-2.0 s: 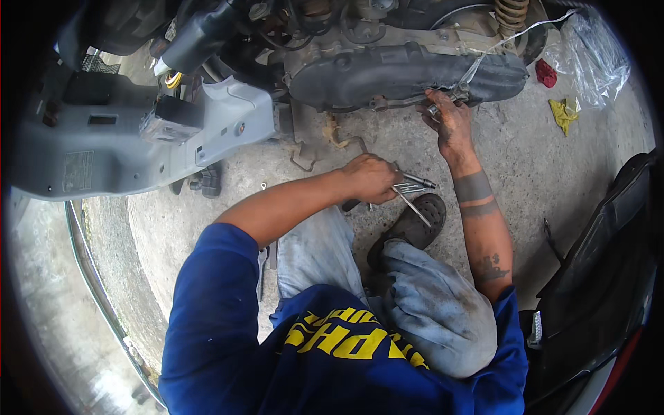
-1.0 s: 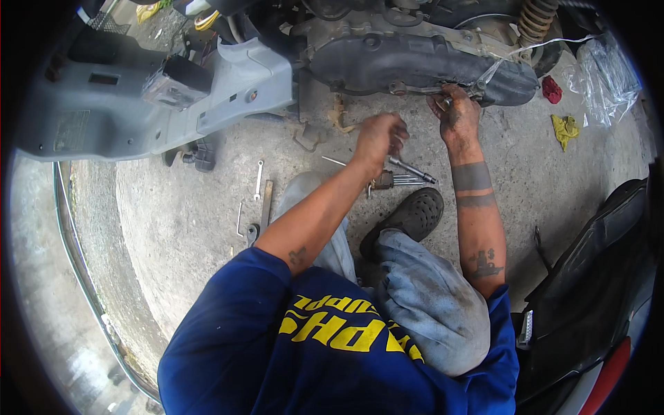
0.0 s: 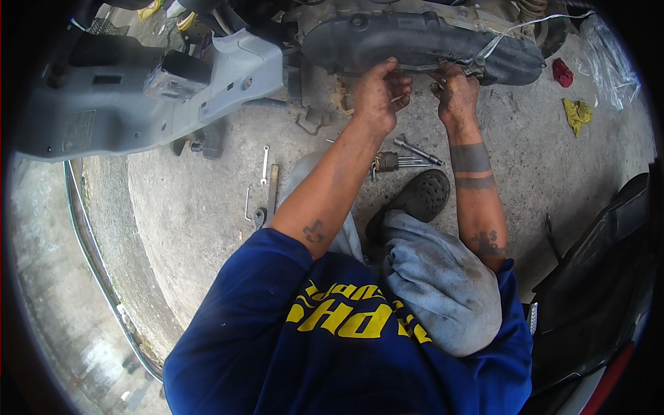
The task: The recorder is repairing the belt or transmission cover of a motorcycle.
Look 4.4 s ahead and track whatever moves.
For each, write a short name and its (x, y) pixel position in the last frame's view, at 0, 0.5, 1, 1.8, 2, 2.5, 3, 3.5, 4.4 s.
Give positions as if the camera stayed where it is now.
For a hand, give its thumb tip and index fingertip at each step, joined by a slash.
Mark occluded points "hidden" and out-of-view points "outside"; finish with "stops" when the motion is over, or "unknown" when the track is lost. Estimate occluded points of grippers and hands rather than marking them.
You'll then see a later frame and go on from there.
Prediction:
metal kick-start lever: (427, 70) (430, 67) (430, 70) (433, 66) (453, 70) (431, 68) (423, 64) (435, 72) (436, 70)
left hand: (394, 61)/(397, 72) (397, 60)/(398, 67) (391, 61)/(392, 69) (390, 63)/(395, 73) (412, 57)/(414, 65) (388, 56)/(399, 73) (390, 55)/(399, 72) (399, 64)/(399, 80) (393, 63)/(397, 72)
right hand: (442, 65)/(440, 62) (453, 72)/(447, 75) (454, 94)/(447, 97) (458, 86)/(454, 87) (474, 92)/(472, 97) (446, 77)/(450, 82) (460, 58)/(446, 68) (472, 73)/(471, 87) (473, 69)/(471, 79)

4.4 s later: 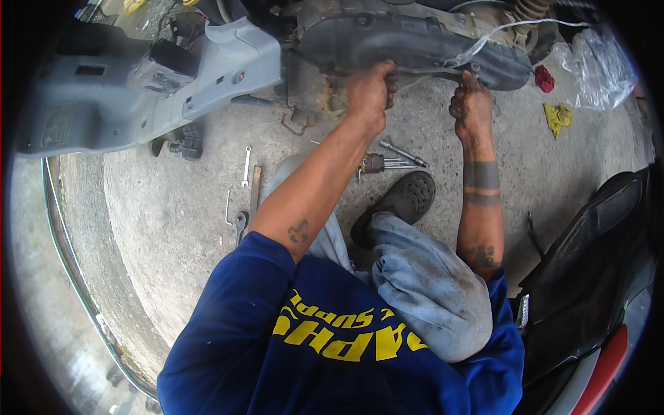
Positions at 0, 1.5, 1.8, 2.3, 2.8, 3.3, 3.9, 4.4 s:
left hand: (387, 62)/(390, 71) (389, 64)/(391, 71) (392, 94)/(374, 93) (402, 43)/(391, 35) (385, 61)/(390, 77) (388, 60)/(397, 80) (386, 64)/(394, 77) (420, 70)/(423, 83)
right hand: (464, 71)/(462, 81) (466, 63)/(453, 57) (470, 71)/(454, 61) (470, 65)/(452, 54) (458, 65)/(447, 64) (452, 70)/(443, 73) (457, 74)/(442, 76) (466, 70)/(455, 83)

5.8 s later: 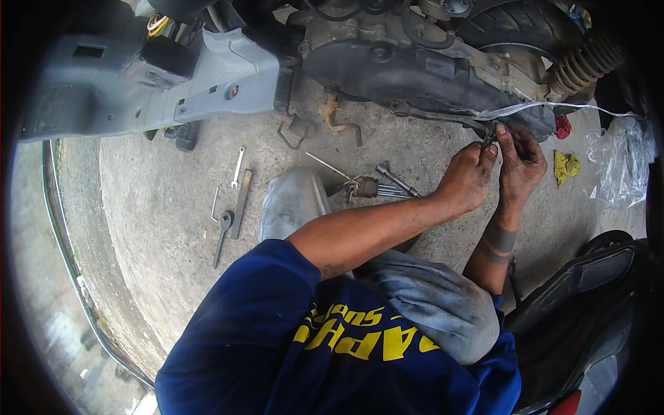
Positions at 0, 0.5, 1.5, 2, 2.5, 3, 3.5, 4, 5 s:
metal kick-start lever: (444, 117) (445, 117) (441, 114) (452, 126) (443, 111) (477, 121) (472, 118) (467, 119) (459, 114)
left hand: (493, 146)/(488, 164) (402, 134)/(387, 103) (296, 138)/(297, 126) (225, 194)/(227, 188) (239, 205)/(234, 202) (228, 203)/(221, 195) (262, 157)/(264, 152) (390, 164)/(379, 154) (395, 104)/(386, 88)
right hand: (500, 130)/(507, 124) (491, 134)/(498, 129) (480, 124)/(492, 118) (405, 127)/(414, 106) (407, 113)/(415, 102) (389, 108)/(394, 89) (407, 124)/(412, 101) (398, 120)/(399, 99) (393, 109)/(404, 97)

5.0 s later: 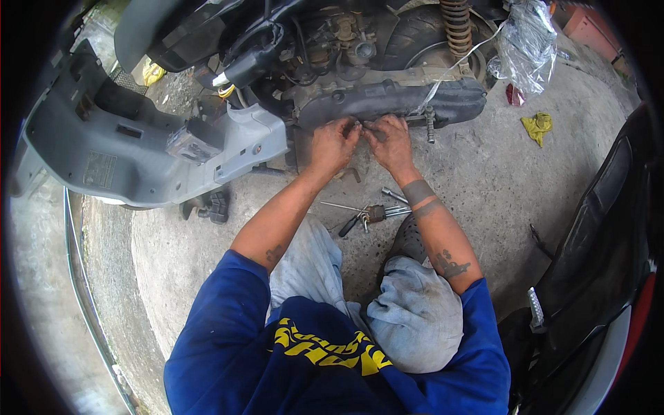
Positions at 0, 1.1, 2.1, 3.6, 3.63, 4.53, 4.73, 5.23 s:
metal kick-start lever: (407, 118) (406, 121) (402, 125) (388, 130) stops
black-handled screwdriver: (353, 221) (353, 221) (353, 221) (354, 220) (353, 218) (330, 216) (267, 197) (424, 189)
left hand: (360, 128)/(352, 122) (364, 124)/(354, 123) (321, 164)/(307, 156) (347, 232)/(347, 228) (348, 231)/(347, 224) (322, 218)/(325, 211) (262, 214)/(267, 195) (355, 226)/(365, 190)
right hand: (364, 135)/(368, 125) (368, 139)/(370, 126) (367, 132)/(376, 127) (367, 193)/(367, 176) (368, 197)/(367, 179) (372, 217)/(370, 208) (415, 160)/(414, 157) (457, 166)/(432, 137)

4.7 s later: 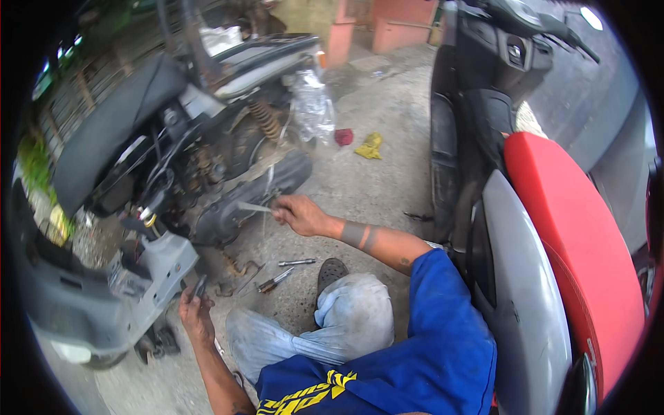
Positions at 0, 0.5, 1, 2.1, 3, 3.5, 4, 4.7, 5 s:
metal kick-start lever: (254, 211) (254, 211) (254, 211) (254, 211) (256, 205) (265, 197) (266, 197) (270, 197) (272, 195)
black-handled screwdriver: (202, 282) (274, 210) (267, 213) (250, 242) (200, 202) (217, 201) (219, 201) (233, 201) (231, 202)
left hand: (204, 296)/(202, 285) (254, 249)/(252, 234) (246, 244)/(251, 238) (237, 255)/(247, 256) (202, 199)/(189, 189) (223, 196)/(208, 186) (223, 196)/(208, 187) (239, 190)/(233, 184) (234, 195)/(230, 187)
right hand: (278, 215)/(277, 214) (276, 191)/(264, 188) (273, 203)/(269, 198) (261, 229)/(256, 223) (243, 225)/(248, 213) (242, 220)/(243, 210) (243, 218)/(245, 209) (245, 219)/(248, 211) (251, 220)/(252, 208)

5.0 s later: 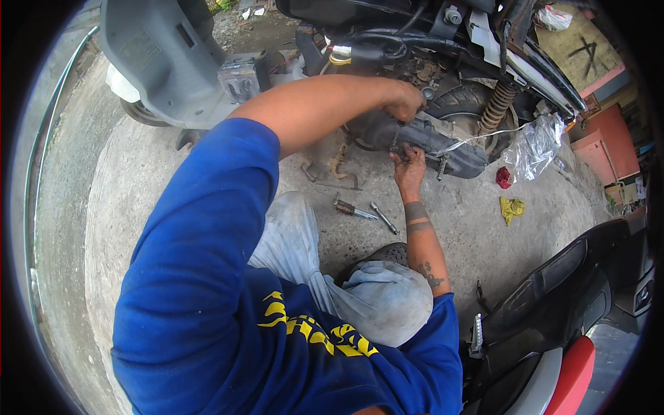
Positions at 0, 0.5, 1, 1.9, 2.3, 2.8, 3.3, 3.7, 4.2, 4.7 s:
metal kick-start lever: (425, 156) (424, 153) (421, 152) (412, 150) (419, 152) (423, 154) (427, 156) (428, 157) (422, 151) (421, 153)
black-handled screwdriver: (400, 126) (398, 126) (397, 126) (382, 127) (398, 126) (396, 126) (402, 135) (402, 135) (397, 135) (394, 130)
left hand: (408, 124)/(410, 114) (407, 123)/(406, 108) (411, 122)/(407, 106) (372, 120)/(369, 116) (405, 119)/(401, 116) (394, 119)/(392, 111) (397, 127)/(396, 122) (407, 125)/(408, 121) (399, 125)/(405, 124) (387, 120)/(391, 116)

